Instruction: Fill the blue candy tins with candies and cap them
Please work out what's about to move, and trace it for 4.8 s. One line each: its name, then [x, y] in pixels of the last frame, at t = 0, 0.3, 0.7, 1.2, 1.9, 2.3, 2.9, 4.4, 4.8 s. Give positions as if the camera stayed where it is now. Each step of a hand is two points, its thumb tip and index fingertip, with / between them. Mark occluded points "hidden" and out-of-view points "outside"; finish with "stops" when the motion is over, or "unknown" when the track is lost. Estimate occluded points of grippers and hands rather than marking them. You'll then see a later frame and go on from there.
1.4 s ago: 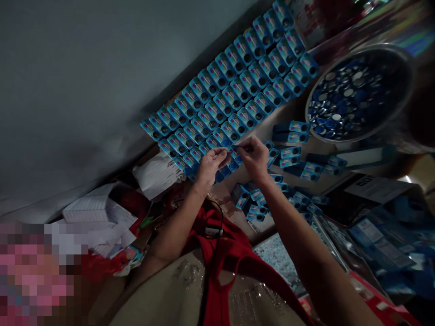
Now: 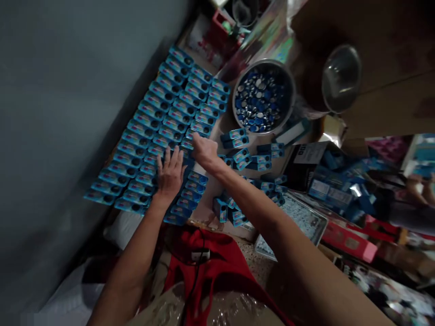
handful of blue and silver caps: hidden hidden hidden [248, 94] [267, 88] hidden hidden [180, 152] [178, 142]
left hand: [187, 166]/[188, 154] [208, 136]/[209, 131] [253, 113]/[254, 104] [250, 76]/[253, 82] [265, 76]/[275, 81] unknown
right hand: [194, 149]/[191, 140] [213, 141]/[214, 137] [254, 122]/[260, 113] [258, 94]/[257, 82] [264, 102]/[260, 98] [267, 110]/[266, 99] [266, 114]/[263, 112] [184, 162]/[183, 163] [203, 144]/[199, 143]

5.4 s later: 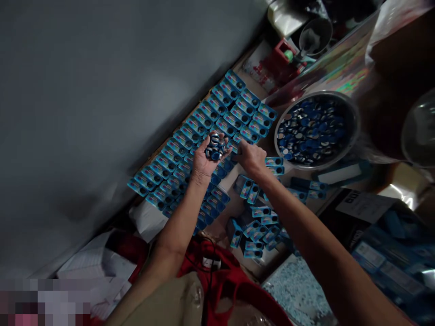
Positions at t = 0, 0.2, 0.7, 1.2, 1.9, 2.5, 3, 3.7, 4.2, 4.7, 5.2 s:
handful of blue and silver caps: [216, 147] [216, 146] [222, 143] [222, 133] [224, 137] [233, 133] [230, 128] [231, 128] [238, 136] [232, 129] [232, 126]
left hand: [210, 135]/[214, 132] [209, 135]/[214, 133] [215, 133]/[222, 128] [213, 122]/[220, 115] [215, 124]/[223, 117] [224, 125]/[233, 117] [220, 116]/[227, 106] [222, 117]/[230, 110] [230, 125]/[239, 117] [222, 121]/[232, 112] [221, 116]/[230, 106]
right hand: [236, 156]/[239, 153] [231, 155]/[229, 150] [237, 151]/[233, 147] [248, 151]/[246, 150] [244, 149]/[245, 143] [241, 149]/[237, 148] [254, 142]/[252, 142] [247, 132]/[245, 127] [252, 134]/[246, 133] [261, 135]/[258, 133] [254, 126]/[261, 132]

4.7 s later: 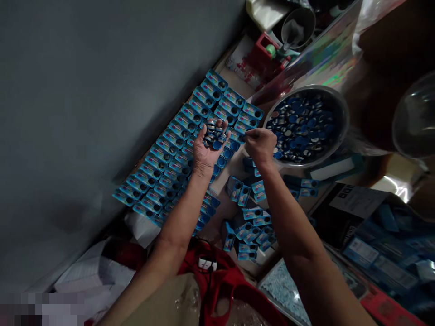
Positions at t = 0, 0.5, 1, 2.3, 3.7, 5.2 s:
handful of blue and silver caps: [215, 135] [215, 131] [222, 131] [229, 121] [228, 117] [211, 114]
left hand: [204, 126]/[213, 117] [203, 121]/[211, 110] [211, 123]/[219, 112] [217, 112]/[227, 101] [218, 107]/[227, 97] [202, 105]/[212, 95]
right hand: [247, 138]/[244, 136] [239, 129]/[246, 135] [237, 139]/[237, 140] [257, 121]/[254, 121] unknown

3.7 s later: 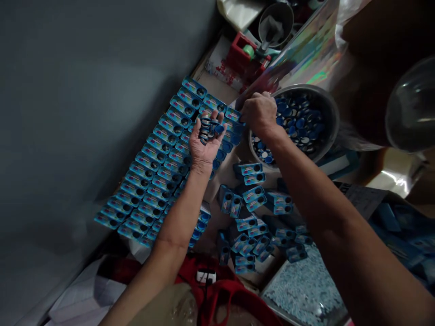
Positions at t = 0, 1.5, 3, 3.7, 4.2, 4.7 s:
handful of blue and silver caps: [209, 128] [191, 127] [186, 141] [180, 137] [183, 143] [184, 151]
left hand: [197, 119]/[206, 107] [180, 118]/[189, 106] [178, 130]/[186, 125] [169, 126]/[176, 120] [175, 133]/[181, 130] [180, 142]/[183, 138]

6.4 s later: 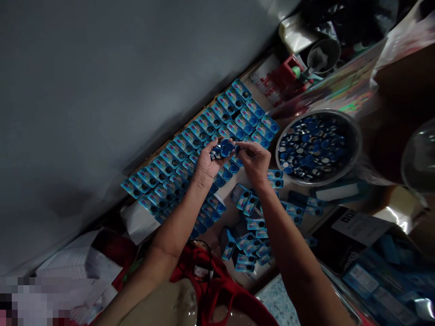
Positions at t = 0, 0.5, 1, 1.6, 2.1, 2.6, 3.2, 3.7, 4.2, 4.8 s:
handful of blue and silver caps: [222, 149] [207, 145] [210, 143] [208, 155] [205, 153] [207, 170] [192, 163] [194, 186] [184, 188] [182, 186]
left hand: [217, 141]/[221, 139] [201, 136]/[206, 134] [204, 134]/[209, 131] [204, 146]/[207, 144] [202, 143]/[207, 141] [205, 158]/[209, 157] [190, 150]/[196, 150] [190, 173]/[199, 172] [182, 177]/[185, 172] [180, 176]/[185, 169]
right hand: [241, 151]/[235, 145] [239, 136]/[239, 135] [233, 129]/[239, 132] [227, 148]/[225, 148] [230, 142]/[232, 137] [222, 154]/[217, 154] [221, 152]/[223, 147] [210, 185]/[209, 184] [215, 154]/[217, 153] [178, 195]/[174, 191]

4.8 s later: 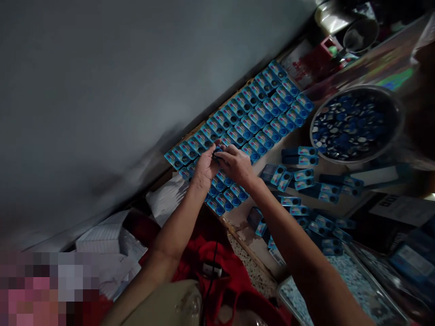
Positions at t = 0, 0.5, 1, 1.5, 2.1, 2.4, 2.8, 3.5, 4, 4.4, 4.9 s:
handful of blue and silver caps: [217, 154] [213, 146] [212, 147] [207, 148] [207, 148] [210, 154] [201, 152] [202, 158] [193, 159] [196, 163] [187, 167]
left hand: [216, 143]/[221, 137] [207, 137]/[212, 135] [208, 140]/[212, 131] [202, 141]/[206, 135] [204, 140]/[208, 134] [209, 144]/[210, 139] [197, 142]/[201, 140] [199, 152]/[204, 144] [193, 156]/[193, 146] [200, 161]/[198, 155] [185, 162]/[184, 162]
right hand: [216, 160]/[211, 157] [242, 139]/[240, 139] [229, 140]/[228, 138] [233, 148]/[232, 145] [231, 144]/[232, 141] [214, 153]/[212, 155] [229, 152]/[229, 149] [208, 161]/[203, 163] [223, 158]/[225, 154] [206, 161]/[203, 160] [217, 166]/[217, 166]

